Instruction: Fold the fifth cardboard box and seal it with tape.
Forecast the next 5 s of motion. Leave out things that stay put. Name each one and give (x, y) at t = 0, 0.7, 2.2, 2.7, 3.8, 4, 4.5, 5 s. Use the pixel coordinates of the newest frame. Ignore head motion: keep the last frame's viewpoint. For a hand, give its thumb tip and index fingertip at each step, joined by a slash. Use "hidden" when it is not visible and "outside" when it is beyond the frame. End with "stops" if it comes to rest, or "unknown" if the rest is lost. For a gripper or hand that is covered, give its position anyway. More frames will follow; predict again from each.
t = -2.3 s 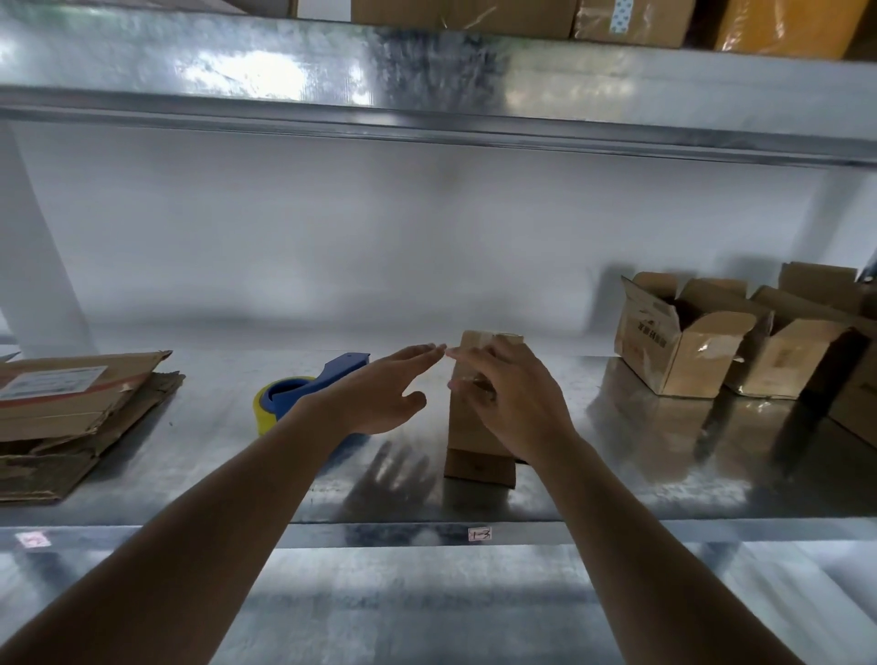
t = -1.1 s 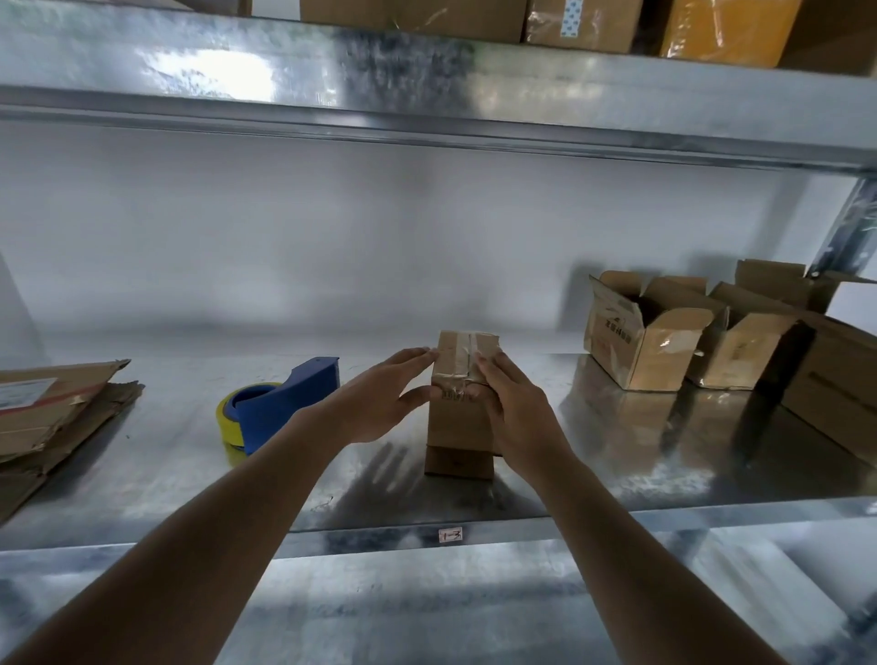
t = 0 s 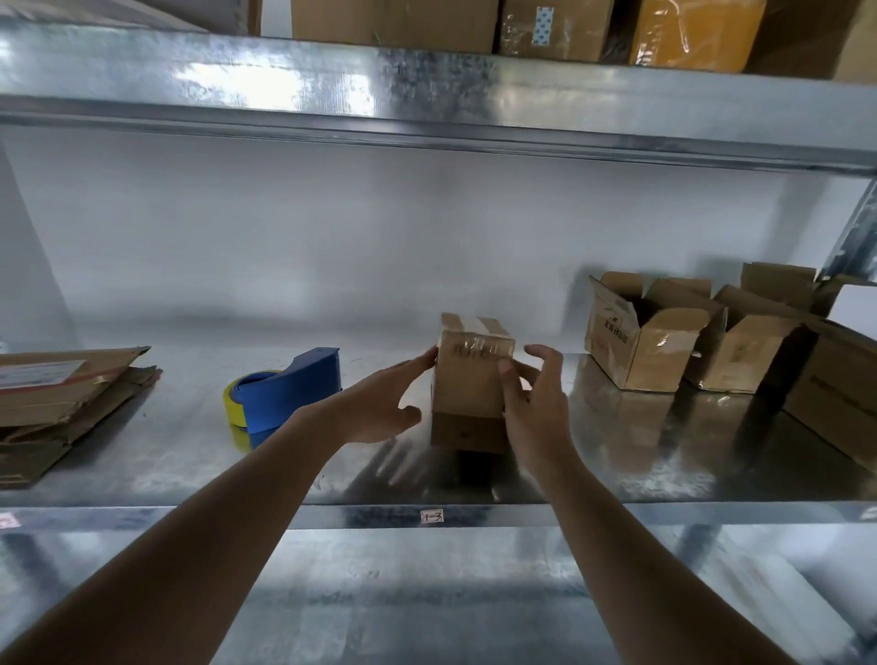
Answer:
small narrow brown cardboard box: (471, 384) (448, 340) (449, 397) (450, 407) (493, 396) (541, 401) (680, 416) (679, 410)
left hand: (416, 411)/(436, 345) (431, 391)/(436, 333) (443, 364)/(438, 351) (458, 382)/(448, 340) (526, 396)/(504, 364) (585, 408)/(552, 379) (807, 426)/(760, 396) (831, 410)/(778, 385)
right hand: (502, 362)/(518, 348) (483, 386)/(492, 327) (507, 344)/(509, 339) (459, 344)/(458, 329) (565, 385)/(569, 389) (622, 391)/(622, 386) (840, 411)/(824, 406) (851, 392)/(850, 406)

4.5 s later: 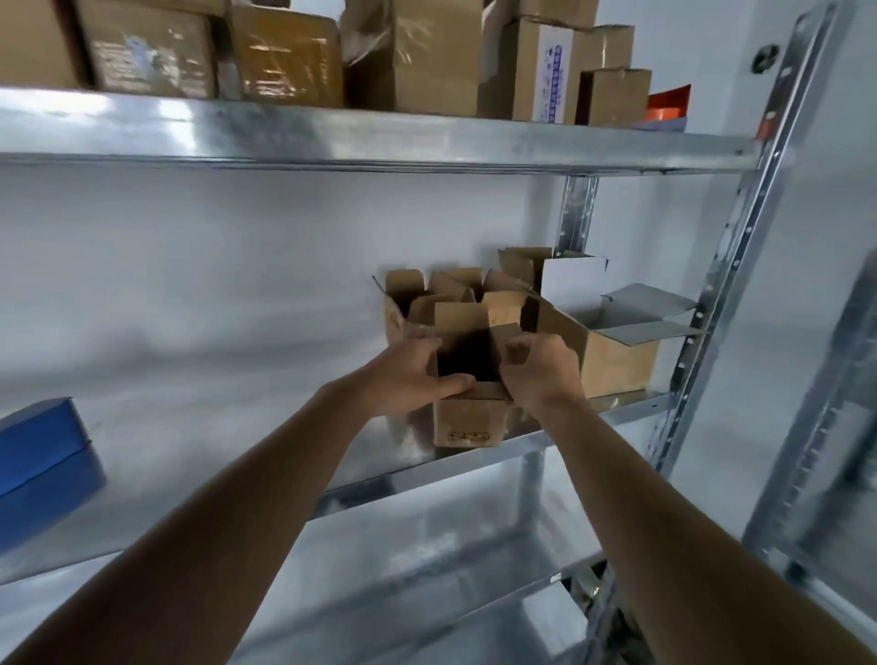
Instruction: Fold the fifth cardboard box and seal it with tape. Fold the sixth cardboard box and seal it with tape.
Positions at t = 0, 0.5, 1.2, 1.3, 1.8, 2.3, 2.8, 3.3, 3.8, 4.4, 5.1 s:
small narrow brown cardboard box: (469, 387) (495, 374) (512, 366) (516, 364) (513, 351) stops
left hand: (473, 378)/(462, 360) (523, 359)/(498, 347) (535, 333)/(518, 325) (539, 331)/(516, 326) (432, 362)/(411, 330) outside outside outside outside outside outside
right hand: (511, 360)/(500, 359) (533, 343)/(532, 354) (557, 325)/(561, 337) (558, 320)/(563, 334) (450, 349)/(451, 353) outside outside outside outside outside outside

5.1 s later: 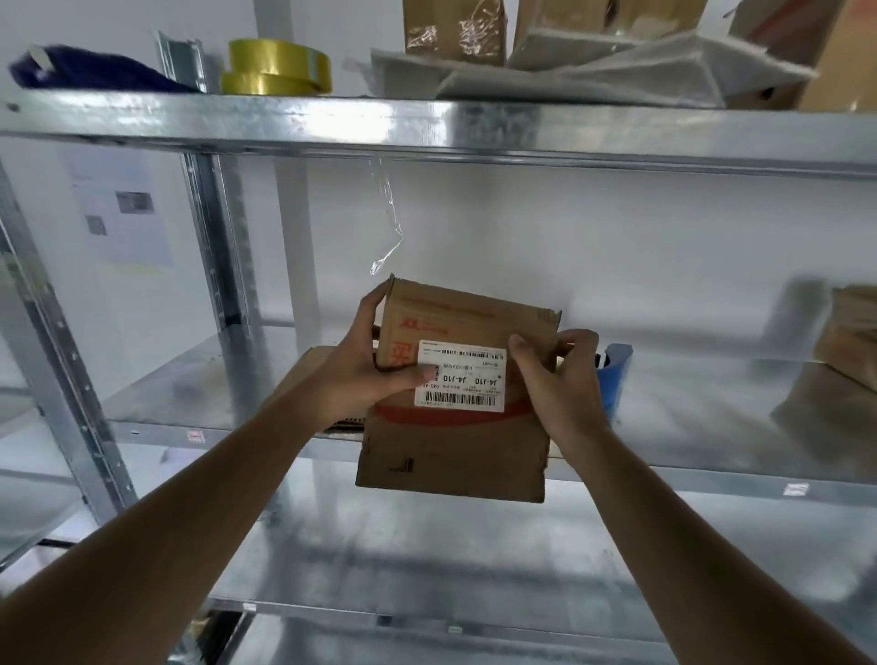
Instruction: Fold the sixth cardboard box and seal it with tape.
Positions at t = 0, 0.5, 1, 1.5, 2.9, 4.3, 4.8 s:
cardboard box with red print and white label: (459, 391) (494, 397) (549, 418) (707, 441) (747, 359) (775, 367) (753, 377)
left hand: (438, 375)/(397, 282) (466, 406)/(441, 308) (513, 356)/(508, 327) (688, 379)/(693, 304) (755, 304)/(755, 287) (798, 322)/(795, 304) (779, 340)/(780, 320)
right hand: (519, 337)/(552, 341) (568, 333)/(602, 326) (627, 355)/(673, 357) outside outside/(865, 325) outside outside/(867, 370)

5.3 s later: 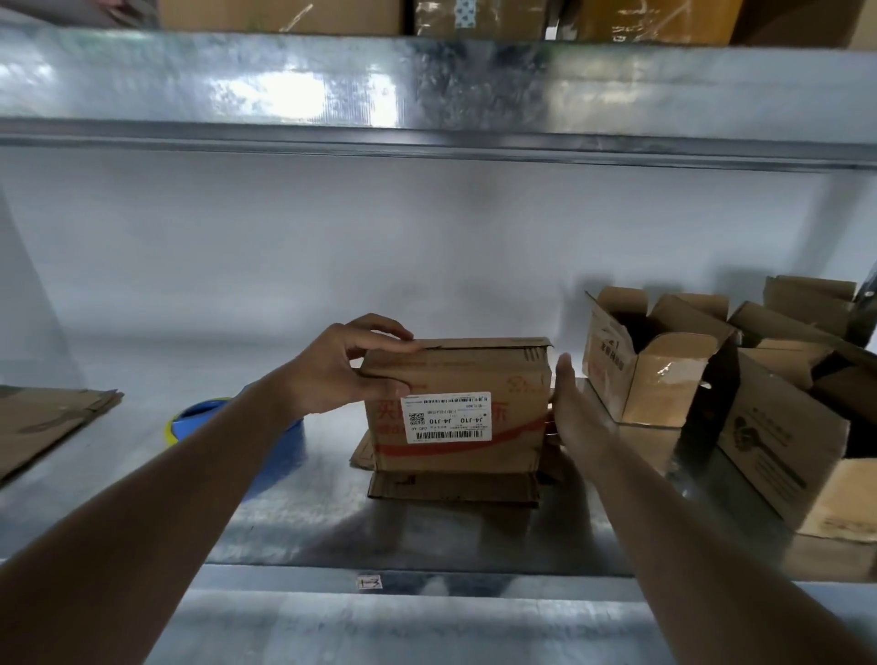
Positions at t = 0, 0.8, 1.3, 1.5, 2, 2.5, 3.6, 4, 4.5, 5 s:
cardboard box with red print and white label: (456, 415) (416, 423) (417, 421) (421, 417) (418, 421) (411, 416) (417, 421) stops
blue tape dispenser with yellow roll: (219, 422) (219, 422) (219, 422) (219, 422) (219, 422) (222, 416) (277, 304) (327, 297) (350, 306) (353, 305)
left hand: (402, 389)/(417, 344) (337, 401)/(357, 356) (364, 391)/(379, 359) (373, 388)/(387, 355) (381, 381)/(385, 335) (271, 406)/(253, 377) (275, 349)/(282, 308) (319, 337)/(327, 301) (333, 338)/(349, 303) (336, 335)/(361, 270)
right hand: (566, 352)/(518, 400) (485, 408)/(494, 423) (520, 349)/(467, 385) (503, 335)/(488, 339) (440, 353)/(442, 358) (432, 350)/(436, 357) (401, 332)/(412, 310) (400, 334)/(408, 304) (419, 334)/(418, 322) (424, 329)/(421, 319)

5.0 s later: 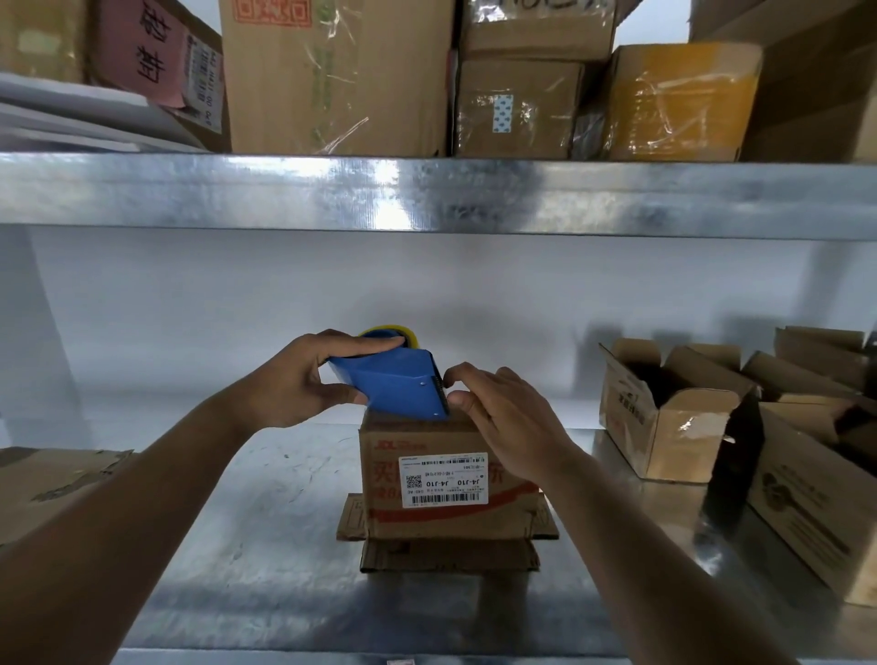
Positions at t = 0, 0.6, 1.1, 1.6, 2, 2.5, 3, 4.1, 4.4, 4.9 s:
blue tape dispenser with yellow roll: (391, 374) (401, 375) (403, 382) (406, 383) (421, 368) (423, 359) (408, 361) (389, 361) stops
left hand: (366, 399)/(390, 335) (374, 398)/(400, 334) (375, 398)/(410, 340) (378, 397)/(412, 342) (409, 364)/(430, 327) (413, 341)/(433, 316) (414, 332)/(431, 318) (392, 328)/(407, 305) (383, 346)/(401, 314) (391, 346)/(407, 315)
right hand: (454, 393)/(448, 381) (464, 379)/(457, 365) (471, 378)/(458, 380) (464, 363)/(462, 374) (485, 366)/(482, 383) (491, 367)/(488, 384) (476, 385)/(477, 395) (461, 383)/(466, 381) (462, 390)/(463, 398) (462, 379)/(459, 400)

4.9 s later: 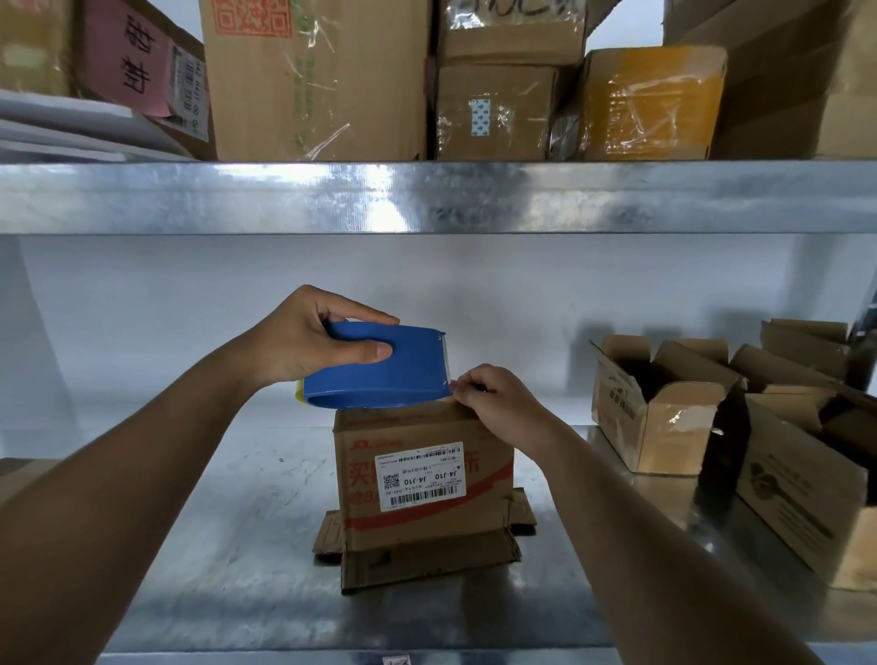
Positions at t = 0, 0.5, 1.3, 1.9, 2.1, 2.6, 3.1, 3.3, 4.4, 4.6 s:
blue tape dispenser with yellow roll: (374, 365) (299, 377) (309, 377) (330, 384) (331, 377) (334, 383) stops
left hand: (381, 346)/(395, 316) (301, 348)/(320, 322) (316, 335)/(335, 321) (342, 344)/(358, 331) (343, 343)/(359, 327) (364, 349)/(370, 338) stops
right hand: (453, 377)/(449, 399) (465, 381)/(464, 400) (484, 367)/(464, 377) (513, 375)/(519, 377) (516, 370)/(517, 383) (515, 414)/(520, 424) (523, 398)/(524, 401) (516, 419)/(517, 428) (501, 443)/(517, 451) (518, 423)/(523, 410)

